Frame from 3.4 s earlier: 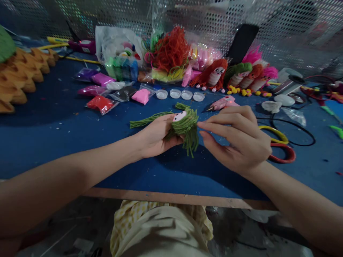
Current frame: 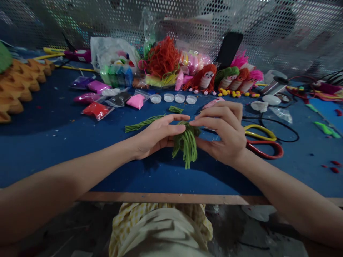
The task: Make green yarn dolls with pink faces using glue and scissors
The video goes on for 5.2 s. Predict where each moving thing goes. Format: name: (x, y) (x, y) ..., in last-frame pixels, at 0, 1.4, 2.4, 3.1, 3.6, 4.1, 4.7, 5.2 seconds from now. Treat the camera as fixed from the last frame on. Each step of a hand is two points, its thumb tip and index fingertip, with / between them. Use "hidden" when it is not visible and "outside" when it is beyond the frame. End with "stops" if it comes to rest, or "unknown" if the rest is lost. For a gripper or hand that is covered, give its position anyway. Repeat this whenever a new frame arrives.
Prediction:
green yarn doll with pink face: (185, 139) (189, 132) (184, 124) (184, 121) (184, 122) (183, 127) (185, 137) (186, 136)
left hand: (192, 125)/(190, 119) (195, 141)/(185, 110) (192, 138)/(179, 108) (192, 134)/(181, 110) (190, 134)/(180, 110) (186, 120)/(182, 111) (189, 134)/(189, 116) (191, 138)/(188, 114)
right hand: (188, 134)/(191, 124) (196, 133)/(192, 133) (194, 131)/(207, 133) (199, 129)/(202, 127) (202, 135)/(196, 133) unknown

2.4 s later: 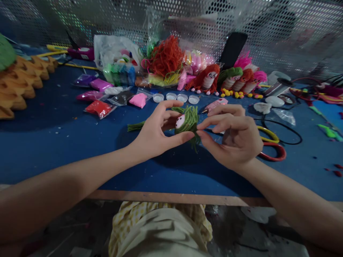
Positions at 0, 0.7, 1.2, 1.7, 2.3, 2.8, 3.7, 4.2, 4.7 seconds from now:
green yarn doll with pink face: (187, 124) (188, 121) (187, 122) (185, 127) (188, 137) (189, 136) (187, 137) (181, 132) (187, 124)
left hand: (195, 138)/(182, 108) (196, 134)/(185, 110) (193, 134)/(184, 110) (189, 120)/(185, 111) (192, 134)/(192, 116) (194, 138)/(191, 113) (196, 132)/(190, 113) (192, 130)/(186, 115) (194, 135)/(188, 116)
right hand: (197, 131)/(211, 134) (202, 130)/(206, 127) (205, 135)/(199, 133) unknown

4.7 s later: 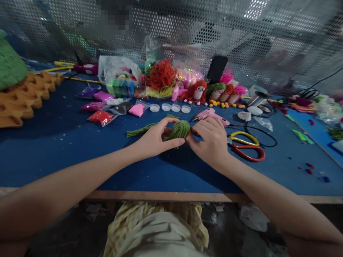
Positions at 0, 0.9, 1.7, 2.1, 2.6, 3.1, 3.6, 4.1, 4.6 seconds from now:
green yarn doll with pink face: (180, 131) (177, 130) (177, 139) (180, 150) (169, 136) (170, 139) stops
long bundle of green yarn: (144, 129) (144, 129) (144, 129) (144, 129) (152, 126) (158, 124) (164, 118) (170, 120) (168, 123)
left hand: (185, 139)/(180, 124) (180, 130)/(173, 117) (179, 134)/(178, 125) (180, 151)/(182, 137) (164, 128)/(170, 122) (155, 124)/(153, 126) (159, 116)/(158, 116) (169, 123)/(167, 122) (165, 127)/(165, 124)
right hand: (190, 129)/(193, 139) (190, 130)/(184, 127) (206, 111)/(205, 120) (210, 120)/(215, 122) unknown

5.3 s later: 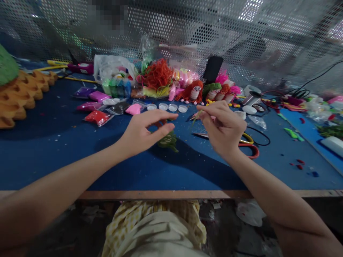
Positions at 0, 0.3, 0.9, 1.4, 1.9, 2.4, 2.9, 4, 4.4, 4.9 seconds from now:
short green yarn strand: (196, 116) (187, 125) (178, 121) (180, 129) (179, 136) (178, 136) (184, 141) (185, 140) (185, 139) (185, 146)
left hand: (172, 126)/(176, 118) (184, 140)/(179, 148) (180, 131)/(179, 129) (184, 138)/(179, 143) (189, 146)/(177, 149) (188, 148)/(174, 152) (188, 153)/(180, 157) (186, 149)/(186, 133) (183, 143)/(184, 145) (184, 151)/(180, 152)
right hand: (201, 112)/(193, 110) (197, 117)/(191, 119) (179, 136)/(178, 138) (174, 149)/(180, 149) (180, 137)/(182, 140) (180, 138)/(181, 136) (186, 143)/(175, 134) (181, 140)/(183, 137) (185, 141)/(185, 134) (182, 153)/(176, 149)

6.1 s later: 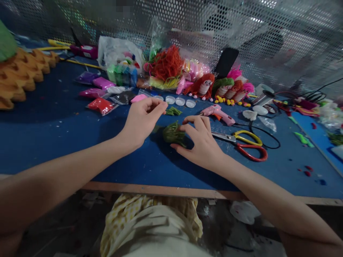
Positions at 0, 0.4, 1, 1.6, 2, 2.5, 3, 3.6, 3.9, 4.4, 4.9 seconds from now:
green yarn doll with pink face: (173, 133) (181, 125) (182, 124) (179, 130) (181, 129) (184, 132) (184, 133) (184, 134) (184, 134) (183, 133) (184, 143)
pink hot glue gun: (215, 111) (215, 111) (215, 111) (212, 110) (230, 93) (235, 109) (230, 109) (230, 108) (232, 109) (232, 94) (219, 110)
short green yarn strand: hidden (171, 108) (175, 110) (176, 115) (177, 115) (179, 118) (180, 118) (180, 119) (180, 118) (179, 118) (186, 128)
left hand: (168, 102)/(166, 110) (172, 103)/(170, 109) (181, 106)/(174, 115) (182, 112)/(174, 120) (183, 113)/(175, 122) (185, 115)/(176, 123) (187, 116)/(177, 124) (186, 117)/(177, 124) (187, 117)/(177, 124) (186, 115)/(176, 123) (194, 127)/(183, 134)
right hand: (173, 143)/(176, 133) (183, 131)/(182, 131) (186, 128)/(183, 125) (214, 117)/(219, 120) (231, 103)/(237, 93) (215, 118)/(227, 100) (217, 118)/(223, 107) (220, 118)/(225, 110) (221, 119)/(228, 107) (227, 107)/(240, 96) (201, 119)/(198, 118)

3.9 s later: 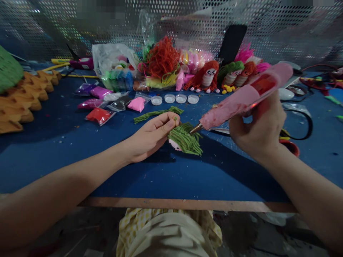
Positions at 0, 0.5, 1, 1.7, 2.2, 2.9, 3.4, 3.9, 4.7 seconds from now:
green yarn doll with pink face: (183, 139) (182, 138) (185, 150) (180, 141) (177, 146) (182, 147) stops
pink hot glue gun: (244, 100) (243, 81) (226, 103) stops
short green yarn strand: (177, 121) (177, 120) (186, 131) (215, 115) (211, 133) (193, 144) (192, 144) (191, 146) (197, 146)
left hand: (184, 119)/(175, 127) (183, 117)/(175, 127) (194, 130)/(185, 137) (179, 121)/(186, 120) (183, 123)/(187, 120) (188, 125)/(188, 121) stops
right hand: (231, 114)/(239, 98) (238, 98)/(254, 81) (205, 117)/(201, 117) (213, 110)/(216, 116) (205, 125)/(204, 118) (198, 142)/(192, 149) (196, 142)/(189, 150) (195, 147)/(188, 153) (215, 136)/(205, 143)

